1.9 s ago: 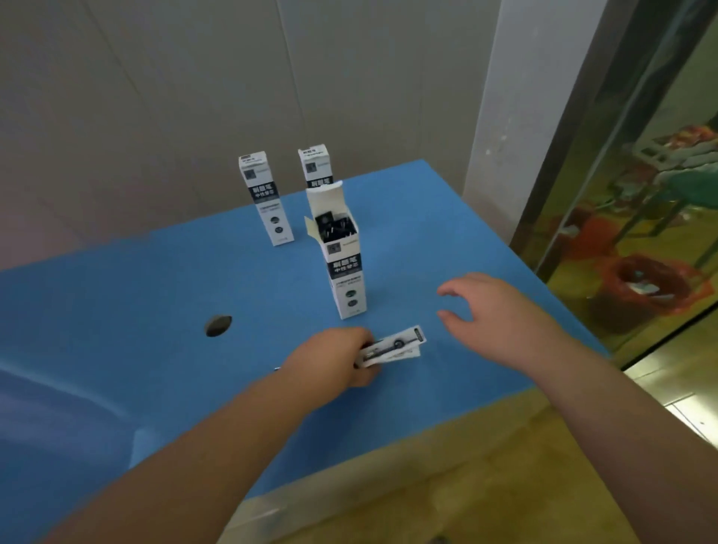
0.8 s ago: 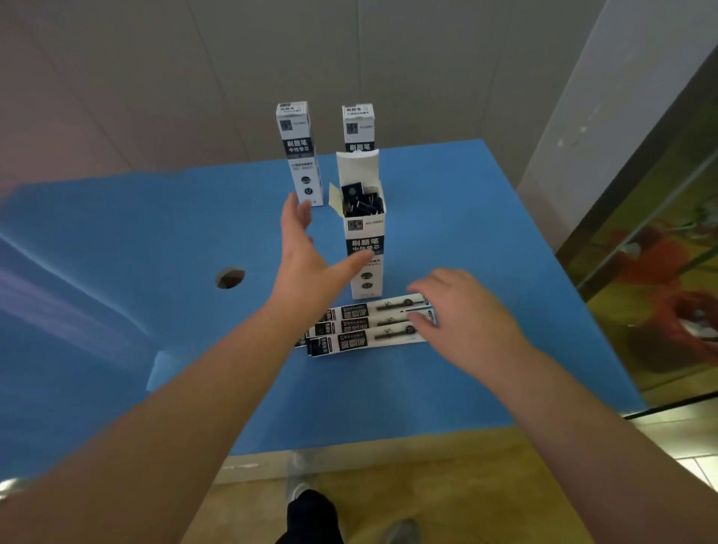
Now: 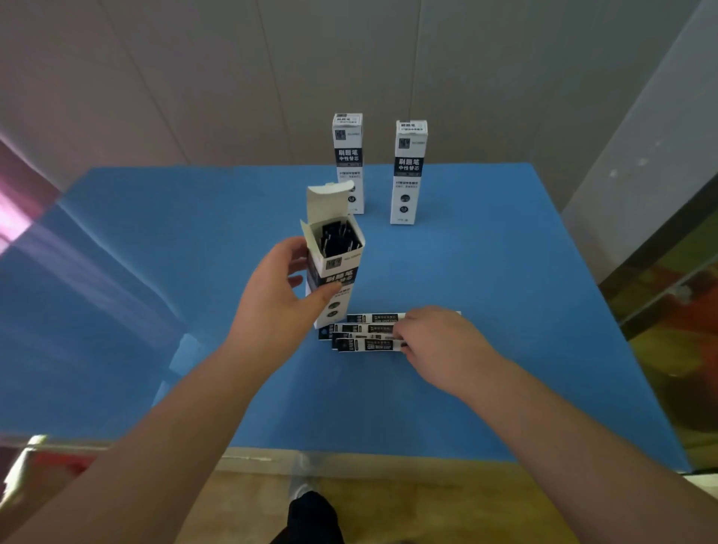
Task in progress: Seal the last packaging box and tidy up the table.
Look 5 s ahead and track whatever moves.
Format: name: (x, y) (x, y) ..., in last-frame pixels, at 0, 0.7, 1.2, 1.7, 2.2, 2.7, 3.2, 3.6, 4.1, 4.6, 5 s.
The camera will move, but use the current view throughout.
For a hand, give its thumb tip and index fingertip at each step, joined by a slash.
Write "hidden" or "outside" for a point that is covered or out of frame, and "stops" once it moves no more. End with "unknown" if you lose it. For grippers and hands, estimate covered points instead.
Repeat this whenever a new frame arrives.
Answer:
white pen refill box: (333, 273) (315, 274) (336, 278) (347, 287) (353, 283) (336, 288) (332, 290) (330, 292) (327, 293) (334, 303) (336, 304)
single pen refill packet: (368, 329) (390, 305) (481, 213) (409, 240) (379, 265) hidden hidden hidden hidden hidden hidden
bunch of pen refill packets: (372, 343) (372, 343) (372, 343) (372, 343) (372, 343) (382, 330) (377, 324) (384, 310) (475, 235) (400, 243) (379, 268)
left hand: (335, 284)/(322, 247) (319, 288)/(299, 248) (352, 298)/(334, 262) (361, 309)/(344, 269) (363, 306)/(349, 265) (341, 316)/(322, 276) (336, 318)/(317, 275) (337, 318)/(316, 276) (336, 316)/(320, 278) (348, 321)/(335, 283) (349, 321)/(334, 285)
right hand: (410, 342)/(404, 340) (416, 323)/(420, 326) (438, 217)/(428, 227) (365, 267)/(369, 264) (378, 254)/(372, 256) (402, 335)/(406, 327) (424, 335)/(409, 328) (431, 328)/(415, 322) (440, 236)/(432, 248) (363, 271)/(358, 267) (350, 279)/(362, 273)

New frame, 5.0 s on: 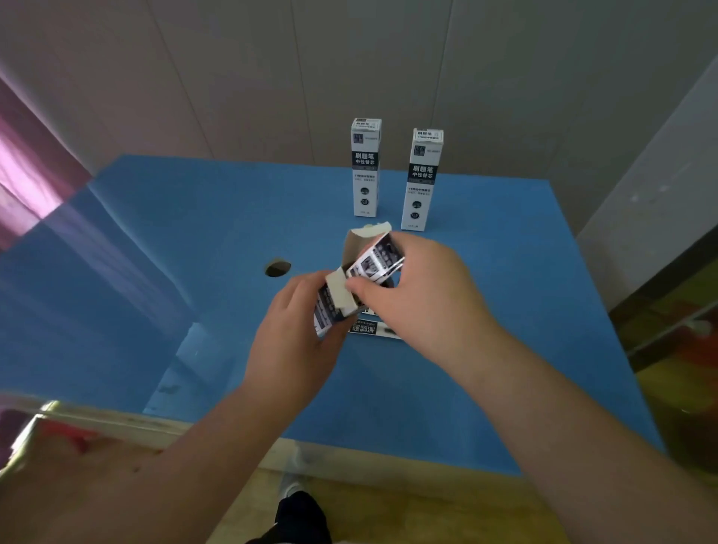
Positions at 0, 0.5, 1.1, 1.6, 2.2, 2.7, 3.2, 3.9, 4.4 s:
white pen refill box: (338, 298) (344, 296) (342, 289) (333, 282) (332, 280) (341, 289) (354, 291) (352, 296) (360, 293)
pair of pen refill packets: (376, 325) (376, 325) (380, 319) (379, 319) (428, 280) (453, 227) (409, 244) (375, 271) (371, 269)
left hand: (349, 317)/(337, 280) (351, 317)/(341, 278) (345, 314)/(329, 274) (334, 310)/(320, 268) (336, 303)/(323, 266) (354, 308)/(342, 270) (362, 315)/(350, 271) (359, 321)/(346, 277) (359, 318)/(351, 274)
right hand: (351, 274)/(364, 269) (362, 278)/(366, 271) (383, 327)/(405, 322) (398, 327)/(410, 320) (421, 299)/(425, 295) (402, 242)/(400, 246) (382, 251)/(397, 257) (372, 278)/(367, 285) (375, 278)/(359, 292)

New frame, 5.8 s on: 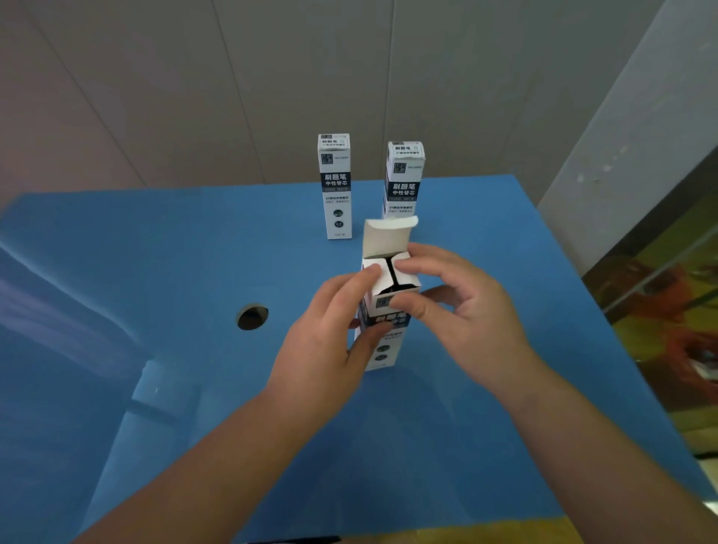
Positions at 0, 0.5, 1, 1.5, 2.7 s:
white pen refill box: (385, 314) (389, 318) (388, 313) (383, 306) (480, 206)
left hand: (379, 324)/(371, 267) (375, 286)/(377, 259) (371, 282)/(376, 274) (374, 309)/(380, 265) (469, 232)/(465, 212)
right hand: (397, 294)/(393, 260) (422, 282)/(429, 273) (413, 285)/(405, 274) (399, 303)/(400, 274) (484, 229)/(482, 198)

